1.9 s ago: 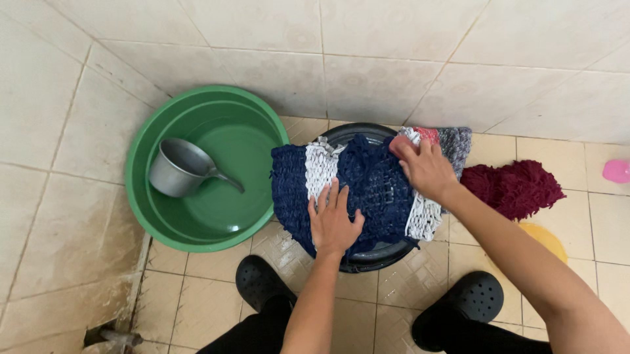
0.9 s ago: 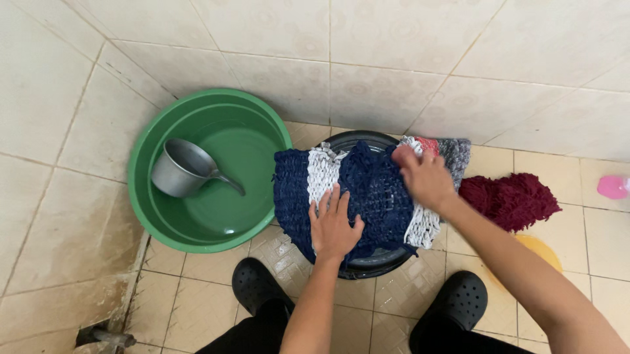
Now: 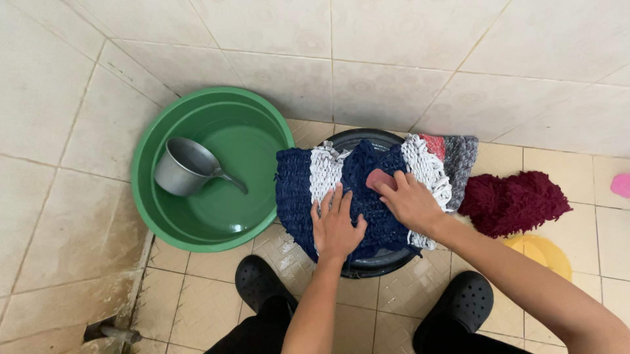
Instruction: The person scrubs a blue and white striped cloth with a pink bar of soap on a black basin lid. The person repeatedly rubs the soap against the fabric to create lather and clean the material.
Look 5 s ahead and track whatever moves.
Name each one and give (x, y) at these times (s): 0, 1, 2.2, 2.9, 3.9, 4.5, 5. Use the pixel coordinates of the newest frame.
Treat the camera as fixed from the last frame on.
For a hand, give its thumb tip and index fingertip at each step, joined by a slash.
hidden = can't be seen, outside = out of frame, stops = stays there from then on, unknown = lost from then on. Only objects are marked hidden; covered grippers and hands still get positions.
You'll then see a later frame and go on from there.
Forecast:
pink bar of soap: (380, 181) (418, 144) (420, 146) (382, 181) (391, 165) (379, 178) (403, 151)
right hand: (384, 202)/(377, 185) (411, 162)/(414, 146) (416, 167)/(419, 149) (388, 202)/(383, 184) (391, 185)/(392, 168) (383, 198)/(378, 183) (399, 167)/(404, 151)

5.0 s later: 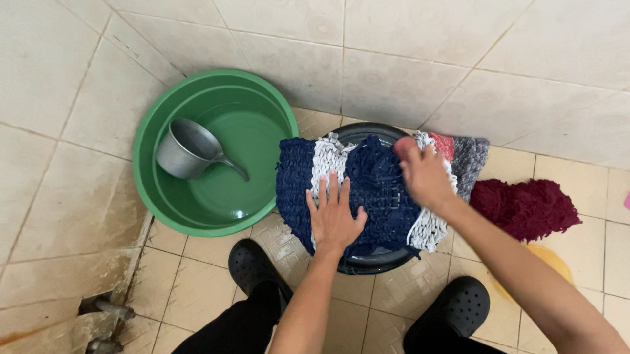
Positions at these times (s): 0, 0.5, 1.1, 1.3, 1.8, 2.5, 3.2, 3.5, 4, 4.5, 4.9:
pink bar of soap: (407, 148) (434, 139) (418, 145) (399, 157) (442, 154) (419, 193) (405, 203) (408, 206) (444, 206) (428, 207) (390, 213)
left hand: (360, 209)/(344, 178) (361, 209)/(345, 178) (359, 208)/(344, 178) (359, 208)/(343, 178) (361, 210)/(346, 178) (357, 222)/(347, 190) (353, 227)/(347, 196) (352, 228)/(346, 197) (312, 211)/(274, 196) (314, 204)/(284, 188) (296, 160)/(281, 140)
right hand: (402, 164)/(408, 148) (428, 154)/(433, 135) (416, 164)/(417, 145) (396, 176)/(396, 158) (438, 170)/(444, 154) (405, 209)/(414, 194) (398, 219)/(406, 202) (399, 223)/(408, 209) (424, 216)/(458, 197) (421, 226)/(442, 196) (389, 234)/(401, 200)

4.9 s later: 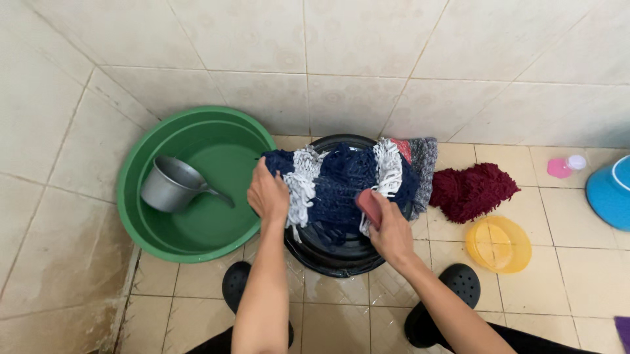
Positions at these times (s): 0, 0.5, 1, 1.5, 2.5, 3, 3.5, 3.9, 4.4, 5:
pink bar of soap: (369, 206) (378, 202) (369, 206) (403, 192) (384, 206) (414, 209) (396, 194) (367, 195) (356, 185) (341, 220)
blue and white striped cloth: (343, 189) (336, 191) (336, 187) (337, 192) (336, 188) (339, 190) (335, 191) (337, 194) (325, 188) (321, 187)
left hand: (278, 175)/(263, 160) (322, 212)/(320, 194) (333, 226)/(332, 221) (333, 199)/(330, 193) (332, 186)/(317, 165) (348, 223)/(331, 192) (296, 201)/(256, 184) (301, 207)/(263, 191) (256, 190)/(246, 176) (273, 211)/(265, 194)
right hand: (373, 225)/(376, 192) (373, 219)/(383, 188) (377, 228)/(377, 197) (399, 208)/(414, 184) (393, 220)/(393, 197) (414, 229)/(422, 213) (395, 206)/(403, 190) (375, 207)/(378, 195) (356, 192)/(367, 187) (350, 231)/(352, 212)

